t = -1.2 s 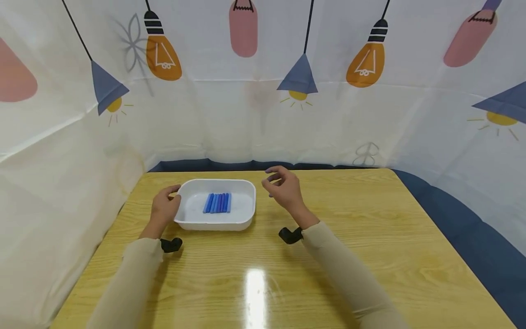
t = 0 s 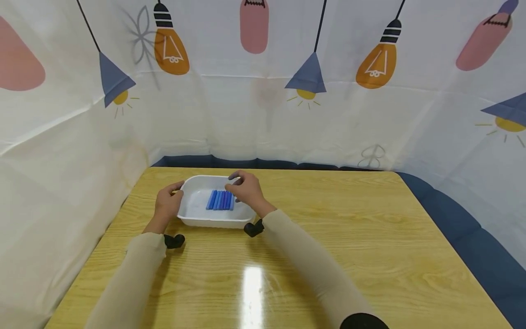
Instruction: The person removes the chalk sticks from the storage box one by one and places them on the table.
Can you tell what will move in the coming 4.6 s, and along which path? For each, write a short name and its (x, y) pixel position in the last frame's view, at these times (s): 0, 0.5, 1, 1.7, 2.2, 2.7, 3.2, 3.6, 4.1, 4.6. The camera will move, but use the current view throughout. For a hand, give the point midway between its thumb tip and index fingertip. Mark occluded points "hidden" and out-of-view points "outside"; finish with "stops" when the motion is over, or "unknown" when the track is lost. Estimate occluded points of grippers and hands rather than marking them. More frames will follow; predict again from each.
light blue chalk stick: (233, 201) (233, 201) (233, 201) (233, 201) (231, 200) (232, 199) (232, 199) (230, 194) (231, 191) (242, 188)
right hand: (226, 183) (226, 188) (227, 191) (230, 197) (231, 198) (231, 200) (229, 197) (226, 192) (227, 189) (238, 185)

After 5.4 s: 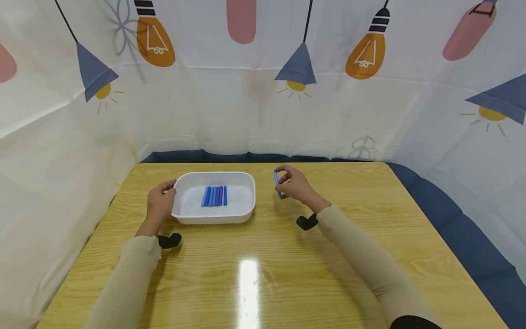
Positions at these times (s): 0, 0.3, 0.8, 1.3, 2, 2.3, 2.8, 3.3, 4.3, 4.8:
light blue chalk stick: (278, 185) (291, 187) (305, 191) (316, 194) (319, 198) stops
right hand: (275, 180) (289, 182) (304, 186) (316, 190) (319, 195) (320, 194) (310, 186) (289, 179) (232, 177) (224, 184)

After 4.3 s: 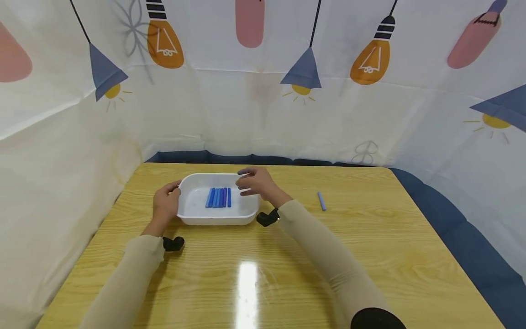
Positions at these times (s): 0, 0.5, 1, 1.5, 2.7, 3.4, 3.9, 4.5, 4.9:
blue chalk stick: (229, 197) (229, 197) (229, 197) (229, 197) (230, 197) (230, 198) (228, 195) (230, 191) (233, 187)
right hand: (237, 178) (229, 185) (226, 190) (227, 191) (227, 195) (225, 197) (225, 192) (226, 187) (230, 183)

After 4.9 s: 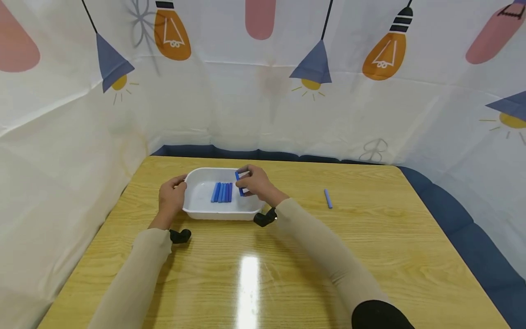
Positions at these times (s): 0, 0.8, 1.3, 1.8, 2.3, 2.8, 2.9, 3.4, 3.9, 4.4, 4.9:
blue chalk stick: (239, 184) (292, 179) (320, 184) (335, 193) (336, 196) stops
right hand: (236, 179) (290, 173) (318, 179) (336, 191) (337, 194) (337, 188) (335, 186) (321, 178) (301, 175) (281, 171) (258, 173)

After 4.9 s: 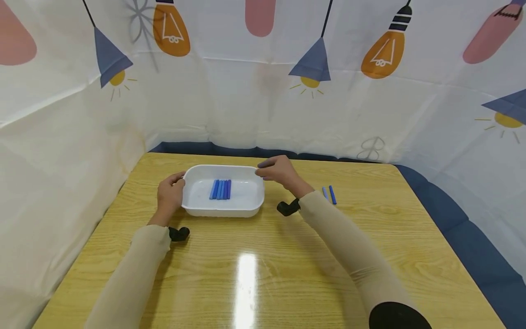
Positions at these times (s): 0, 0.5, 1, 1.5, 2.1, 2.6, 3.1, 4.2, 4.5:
right hand: (257, 170) (236, 179) (230, 181) (226, 179) (227, 182) (226, 188) (228, 189) stops

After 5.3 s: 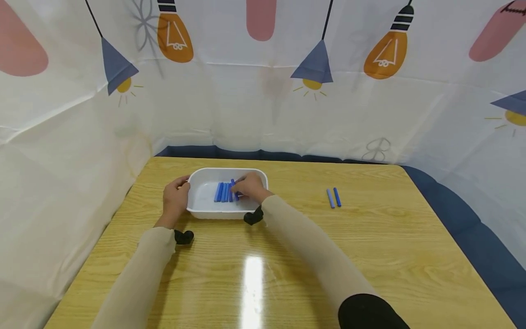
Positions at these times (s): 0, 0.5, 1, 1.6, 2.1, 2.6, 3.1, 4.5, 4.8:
dark indigo chalk stick: (235, 189) (240, 186) (248, 179) (272, 177) (292, 178) (317, 179) (338, 186) (344, 196) (344, 196)
right hand: (233, 189) (238, 183) (247, 176) (271, 174) (292, 175) (317, 177) (337, 182) (344, 187) (335, 182)

